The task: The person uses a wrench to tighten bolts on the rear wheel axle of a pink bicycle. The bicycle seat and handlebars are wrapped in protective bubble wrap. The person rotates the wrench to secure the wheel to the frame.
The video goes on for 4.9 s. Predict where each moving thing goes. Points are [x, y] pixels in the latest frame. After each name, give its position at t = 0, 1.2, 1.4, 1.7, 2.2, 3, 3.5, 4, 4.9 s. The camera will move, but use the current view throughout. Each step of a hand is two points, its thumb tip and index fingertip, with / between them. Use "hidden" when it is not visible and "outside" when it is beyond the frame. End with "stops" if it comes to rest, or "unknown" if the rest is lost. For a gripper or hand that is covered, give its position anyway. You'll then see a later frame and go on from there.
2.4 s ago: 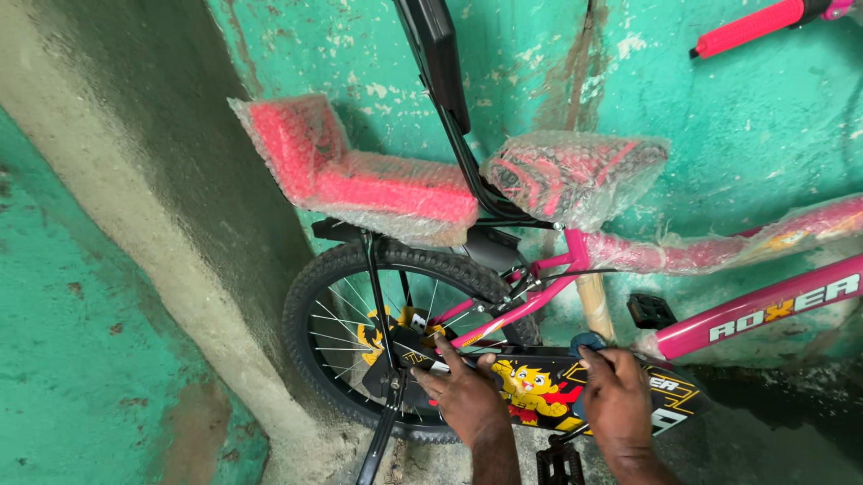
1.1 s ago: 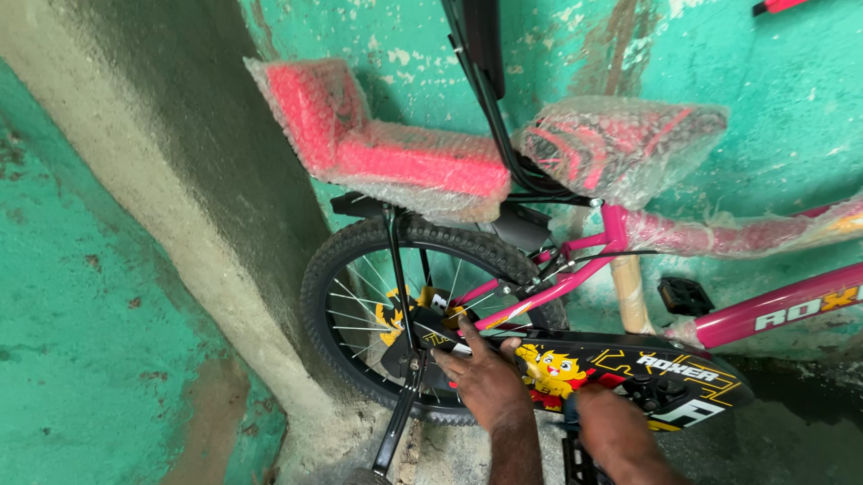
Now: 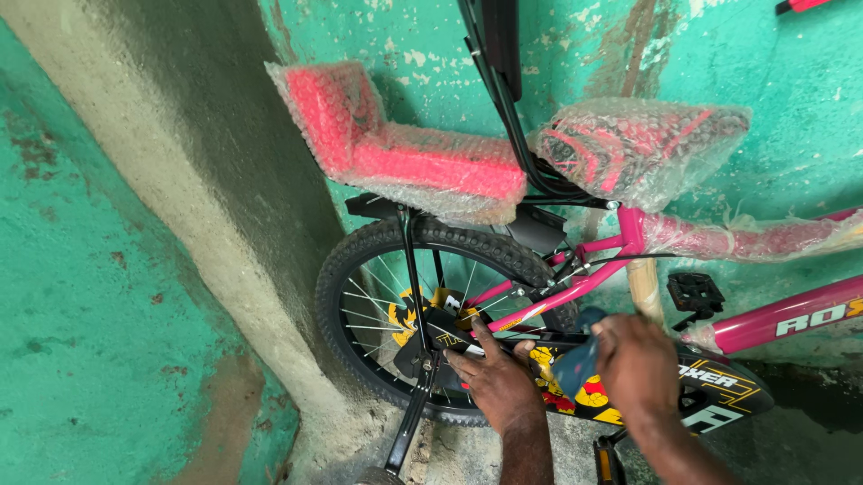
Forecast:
dark blue cloth: [578, 360] [568, 332] [570, 335] [570, 338] [560, 352] [575, 342] [565, 345] [568, 348] [572, 342]
left hand: [508, 352]/[468, 319] [535, 321]/[485, 301] [554, 324]/[483, 306] [555, 321]/[490, 310] [535, 321]/[500, 317] [534, 326]/[491, 306] [553, 334]/[503, 321] [554, 332]/[505, 313] [550, 331]/[505, 307]
right hand: [606, 331]/[608, 331] [561, 328]/[585, 304] [565, 325]/[581, 305] [574, 327]/[582, 304] [579, 323]/[584, 309] [588, 311]/[605, 313] [584, 331]/[592, 331] [581, 341]/[587, 309] [597, 315]/[605, 318]

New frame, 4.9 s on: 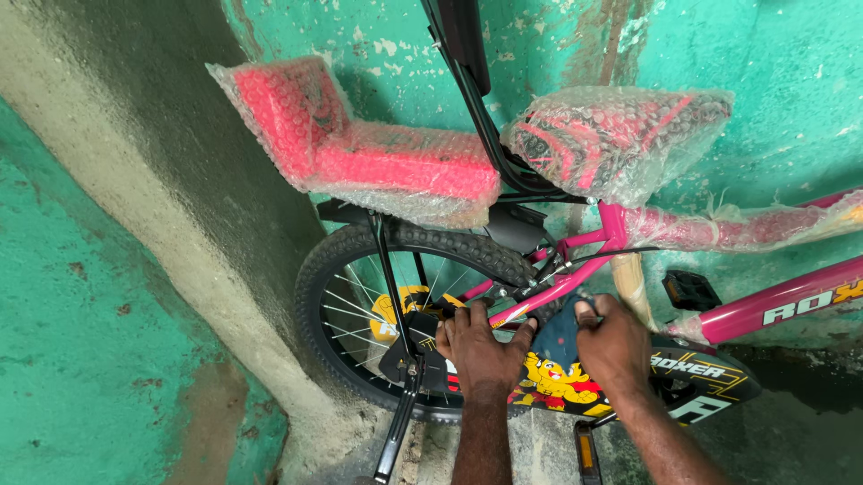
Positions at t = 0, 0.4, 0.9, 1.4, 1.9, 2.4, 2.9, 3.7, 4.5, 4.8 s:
dark blue cloth: [557, 335] [546, 338] [555, 344] [543, 338] [543, 332] [547, 325] [552, 326] [549, 324] [554, 318] [553, 318]
left hand: [533, 326]/[488, 304] [534, 325]/[486, 303] [530, 324]/[479, 285] [517, 322]/[486, 304] [520, 323]/[481, 287] [519, 323]/[485, 296] [540, 319]/[486, 305] [527, 320]/[487, 309] [534, 317]/[487, 316] [532, 317]/[489, 318]
right hand: [581, 307]/[589, 310] [555, 312]/[559, 297] [568, 321]/[571, 317] [556, 313]/[559, 295] [565, 305]/[575, 302] [567, 325]/[565, 298] [565, 327]/[568, 312] [553, 331]/[558, 296] [579, 305]/[589, 290] [575, 336]/[576, 325]

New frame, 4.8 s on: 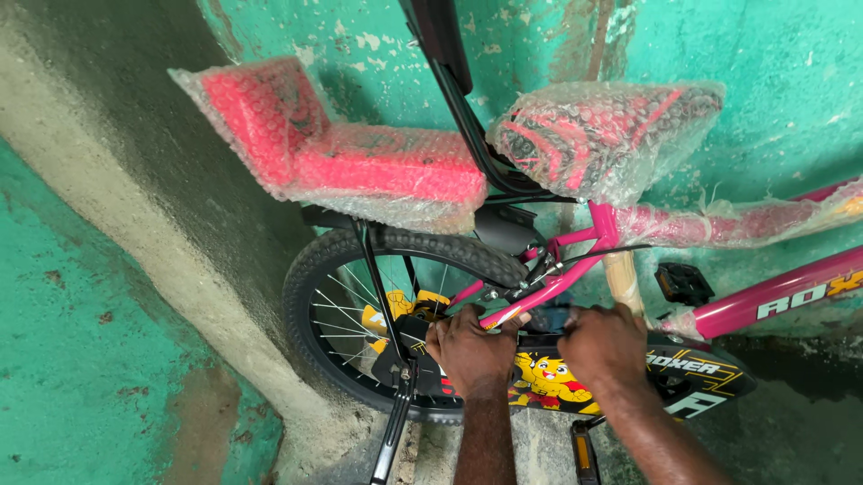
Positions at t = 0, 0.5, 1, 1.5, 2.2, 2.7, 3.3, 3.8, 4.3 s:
left hand: [527, 317]/[483, 319] [522, 318]/[480, 316] [531, 318]/[468, 313] [524, 313]/[465, 300] [533, 324]/[473, 308] [515, 323]/[484, 316] [518, 322]/[483, 314] [522, 319]/[481, 305] [522, 316]/[462, 295]
right hand: [570, 335]/[572, 325] [562, 334]/[560, 308] [567, 334]/[575, 331] [562, 329]/[561, 315] [558, 318]/[563, 293] [563, 317]/[563, 296] [565, 332]/[575, 317] [561, 331]/[566, 311] [569, 341]/[567, 315]

